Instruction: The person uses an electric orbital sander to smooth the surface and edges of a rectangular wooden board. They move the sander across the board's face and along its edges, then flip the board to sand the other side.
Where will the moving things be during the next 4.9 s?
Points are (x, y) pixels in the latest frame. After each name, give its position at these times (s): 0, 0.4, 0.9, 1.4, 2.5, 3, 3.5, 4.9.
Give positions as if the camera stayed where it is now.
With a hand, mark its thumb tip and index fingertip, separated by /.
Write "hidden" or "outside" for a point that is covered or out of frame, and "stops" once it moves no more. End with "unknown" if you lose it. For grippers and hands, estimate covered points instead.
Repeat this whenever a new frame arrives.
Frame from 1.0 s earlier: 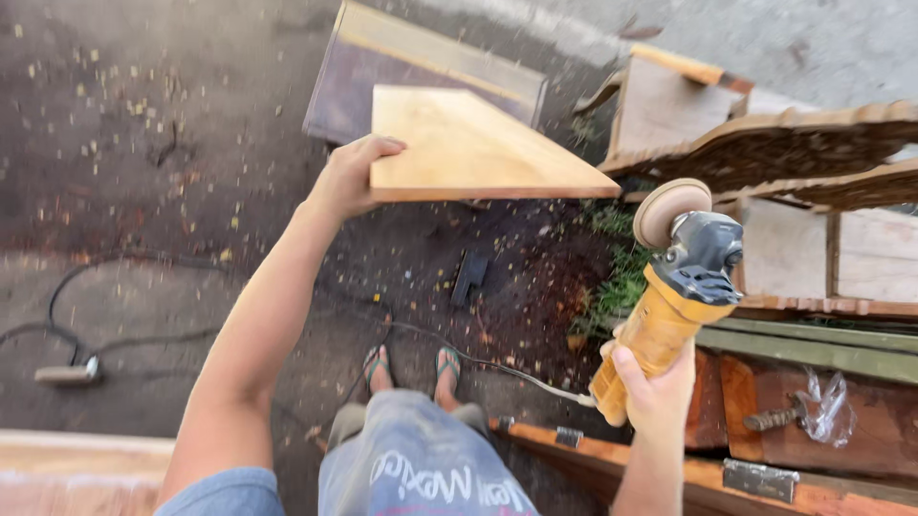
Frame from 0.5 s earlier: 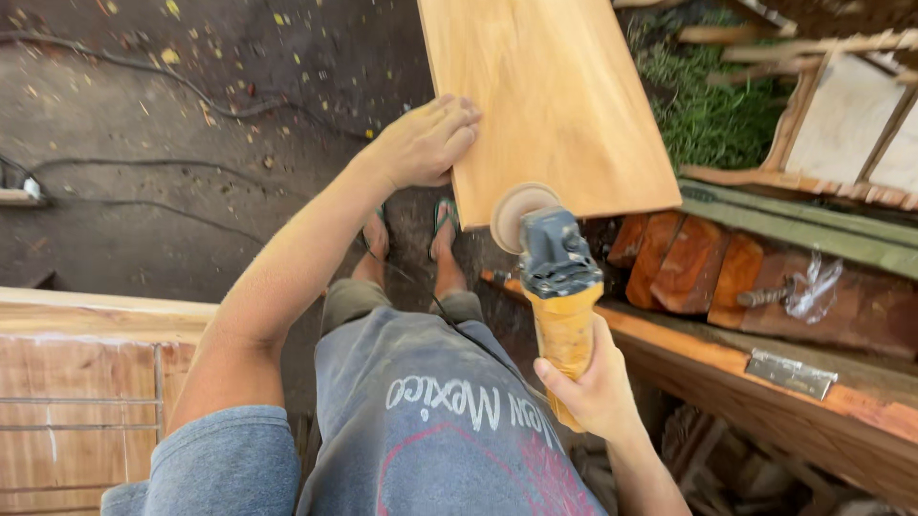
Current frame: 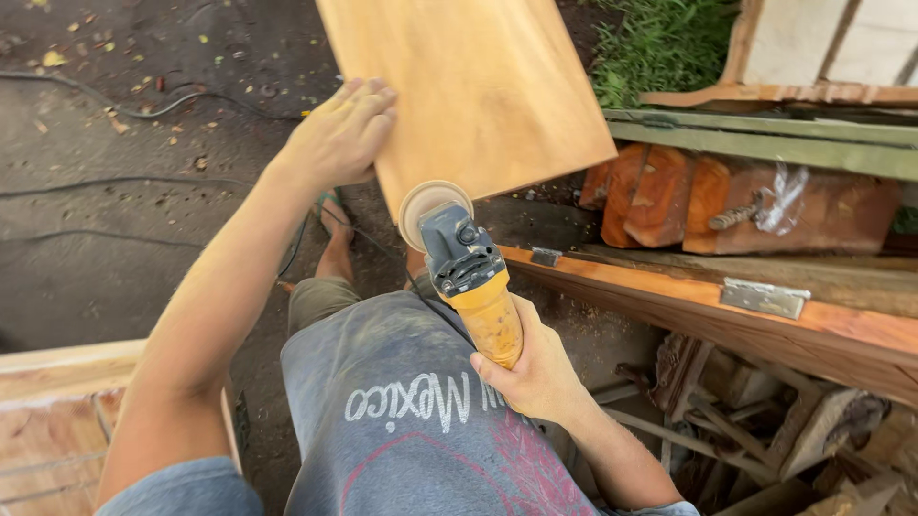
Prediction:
light wooden board: (459, 72) (458, 56) outside outside outside outside outside outside
yellow and gray electric sander: (470, 280) (644, 236) (619, 207) (636, 113) (658, 101) (608, 14) outside outside
left hand: (373, 147)/(387, 110) (375, 134)/(390, 99) outside outside outside outside outside outside
right hand: (476, 358)/(499, 294) (614, 278)/(632, 253) (601, 228)/(600, 215) (618, 136)/(612, 128) (635, 110)/(638, 108) (585, 32)/(593, 27) outside outside

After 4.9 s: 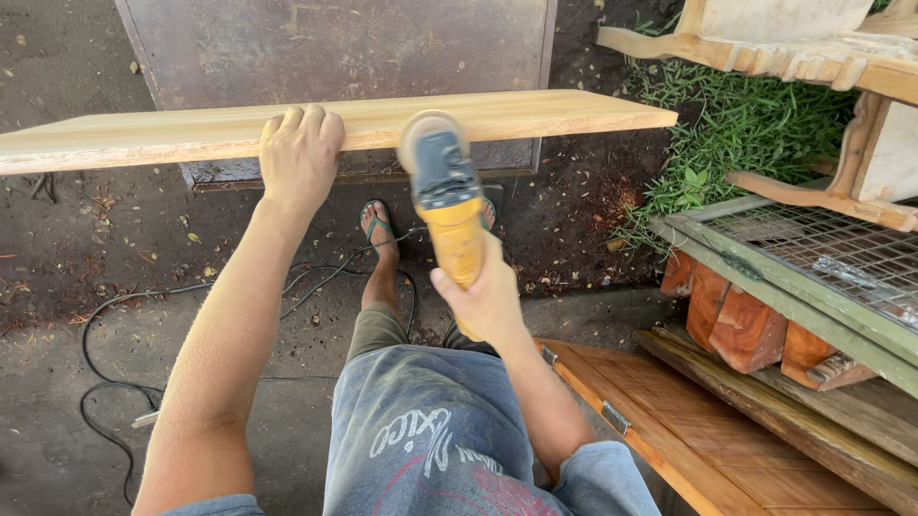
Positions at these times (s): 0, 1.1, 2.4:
light wooden board: (323, 128) (384, 122) (344, 107)
yellow and gray electric sander: (452, 222) (590, 207) (703, 233)
left hand: (327, 139)/(326, 134) (334, 154)/(332, 146) (367, 121)/(359, 101)
right hand: (437, 272)/(470, 228) (575, 259)/(604, 224) (668, 271)/(691, 242)

